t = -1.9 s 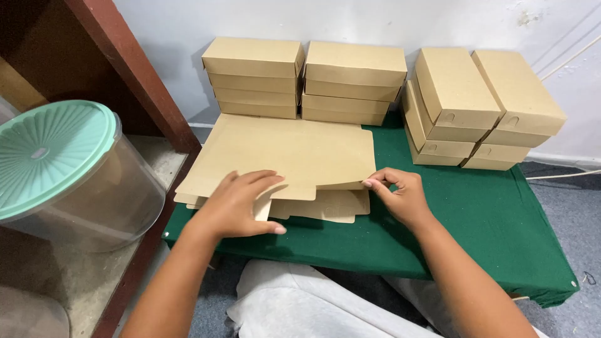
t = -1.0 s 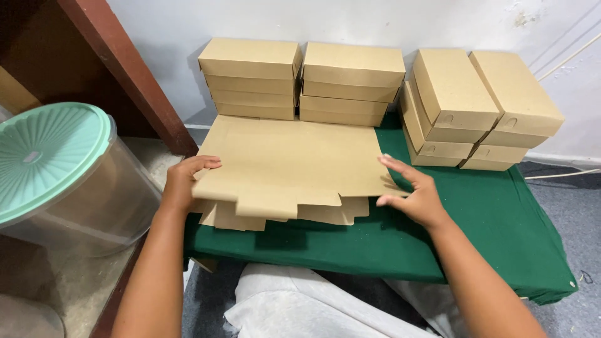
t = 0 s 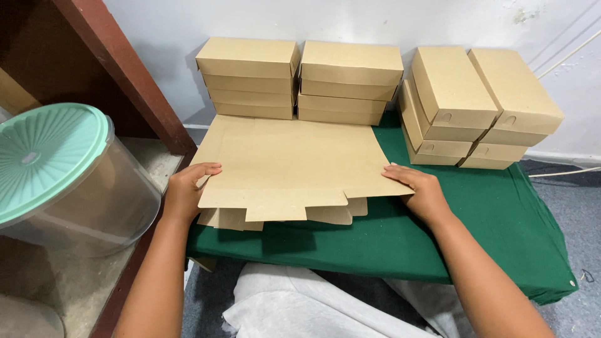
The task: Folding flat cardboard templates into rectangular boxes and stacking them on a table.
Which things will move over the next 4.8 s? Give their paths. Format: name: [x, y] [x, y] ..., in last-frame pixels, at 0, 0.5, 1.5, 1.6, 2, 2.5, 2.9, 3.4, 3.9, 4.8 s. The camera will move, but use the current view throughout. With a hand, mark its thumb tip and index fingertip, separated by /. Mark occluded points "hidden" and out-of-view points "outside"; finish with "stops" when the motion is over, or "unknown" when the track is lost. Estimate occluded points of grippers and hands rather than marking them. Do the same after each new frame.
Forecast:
flat brown cardboard box template: [296, 161] [303, 142] [310, 183] [312, 181] [314, 179] [312, 181] [308, 184] [303, 180] [306, 179] [308, 179]
left hand: [214, 179]/[219, 173] [202, 151]/[184, 147] [293, 185]/[280, 162] [321, 201]/[312, 173] [319, 189]/[314, 168] [275, 164]/[253, 154] [240, 160]/[230, 151] [358, 201]/[345, 174] [388, 199]/[371, 173] [385, 197]/[376, 171]
right hand: [396, 186]/[383, 175] [405, 153]/[412, 152] [351, 197]/[355, 174] [351, 196]/[355, 174] [354, 195]/[356, 173] [349, 210]/[354, 177] [357, 200]/[360, 178] [394, 178]/[393, 173] [402, 174]/[396, 167] [402, 171]/[397, 161]

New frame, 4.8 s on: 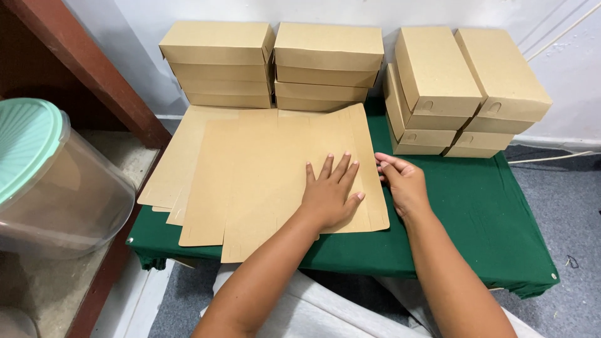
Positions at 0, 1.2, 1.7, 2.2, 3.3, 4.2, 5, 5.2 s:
flat brown cardboard box template: [284, 176] [277, 173] [274, 179] [275, 180] [269, 185] [286, 182] [284, 184] [285, 188]
left hand: [362, 194]/[355, 166] [359, 195]/[352, 166] [319, 166]/[319, 161] [359, 154]/[348, 137] [357, 147]/[340, 136] [335, 202]/[333, 178] [323, 201]/[337, 183] [283, 174]/[287, 149]
right hand: [382, 165]/[377, 155] [355, 131]/[355, 115] [318, 156]/[330, 134] [327, 171]/[330, 139] [331, 227]/[346, 198] [371, 171]/[366, 161] [318, 181]/[320, 158] [301, 195]/[312, 166]

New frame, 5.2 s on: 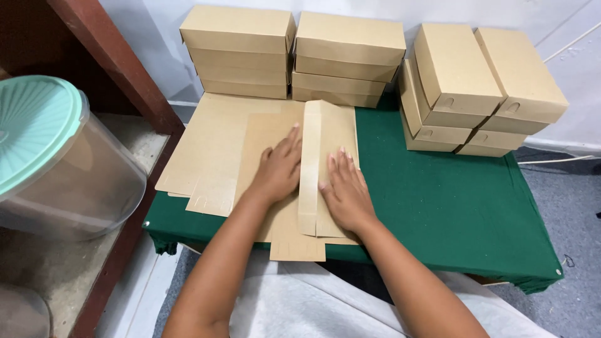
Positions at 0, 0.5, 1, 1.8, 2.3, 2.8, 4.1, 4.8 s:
flat brown cardboard box template: [302, 177] [298, 175] [294, 177] [305, 173] [321, 170] [322, 172] [308, 177] [303, 179]
left hand: [302, 163]/[306, 139] [374, 160]/[360, 143] [375, 160]/[357, 142] [316, 128]/[311, 126] [386, 213]/[387, 182] [331, 202]/[316, 171] [345, 203]/[338, 201] [316, 193]/[315, 188]
right hand: [319, 184]/[329, 157] [312, 187]/[311, 170] [318, 219]/[321, 187] [360, 179]/[355, 162] [438, 168]/[444, 148] [449, 171]/[400, 162] [339, 173]/[328, 158] [312, 192]/[313, 171]

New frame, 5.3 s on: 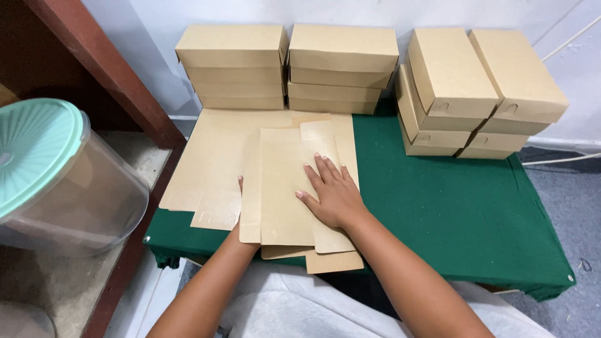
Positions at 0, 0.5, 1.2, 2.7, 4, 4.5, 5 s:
flat brown cardboard box template: [299, 188] [300, 184] [301, 195] [335, 190] [332, 187] [337, 185] [343, 185]
left hand: [298, 205]/[299, 195] [299, 212]/[300, 197] [357, 200]/[354, 170] [258, 190]/[249, 160] [275, 164]/[274, 146] [306, 183]/[298, 165] [294, 181]/[289, 160]
right hand: [298, 192]/[306, 168] [298, 179]/[316, 154] [313, 190]/[325, 167] [418, 200]/[431, 161] [282, 221]/[274, 200] [306, 212]/[298, 211] [295, 219]/[296, 195]

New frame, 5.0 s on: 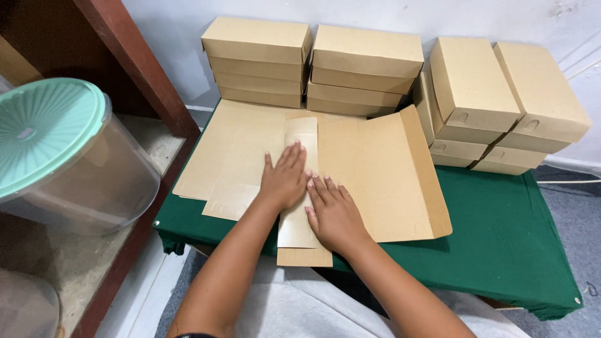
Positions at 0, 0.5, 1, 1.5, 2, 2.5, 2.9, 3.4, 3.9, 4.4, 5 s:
flat brown cardboard box template: [357, 180] [359, 184] [357, 182] [356, 181] [359, 181] [356, 182] [349, 182] [347, 180] [348, 174] stops
left hand: [309, 172]/[304, 151] [313, 144]/[300, 128] [303, 215]/[290, 190] [307, 214]/[295, 190] [330, 225]/[307, 179] [294, 230]/[312, 187] [243, 208]/[253, 186] [296, 235]/[286, 188] [268, 198]/[266, 196] [276, 180]/[273, 176] [265, 171]/[263, 166]
right hand: [308, 209]/[309, 185] [309, 210]/[311, 187] [312, 210]/[310, 188] [311, 209]/[309, 187] [329, 195]/[318, 177] [327, 200]/[318, 187] [299, 269]/[293, 229] [313, 206]/[318, 207] [312, 187]/[320, 188] [296, 218]/[297, 207] [302, 205]/[300, 186]

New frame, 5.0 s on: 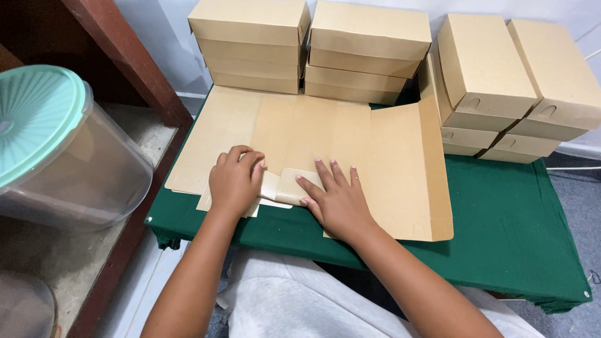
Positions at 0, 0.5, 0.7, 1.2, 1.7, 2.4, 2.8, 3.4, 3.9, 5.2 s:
left hand: [261, 164]/[260, 158] [254, 190]/[243, 183] [260, 186]/[258, 164] [274, 209]/[276, 191] [284, 231]/[270, 193] [296, 234]/[268, 193] [295, 182]/[289, 164] [307, 174]/[308, 153] [312, 166]/[309, 150] [312, 169]/[308, 153]
right hand: [302, 200]/[299, 180] [303, 202]/[301, 171] [303, 202]/[305, 175] [302, 204]/[304, 186] [302, 204]/[302, 195] [304, 203]/[305, 198] [304, 201]/[305, 195] [307, 201]/[307, 196] [336, 191]/[337, 170] [346, 254]/[345, 196]

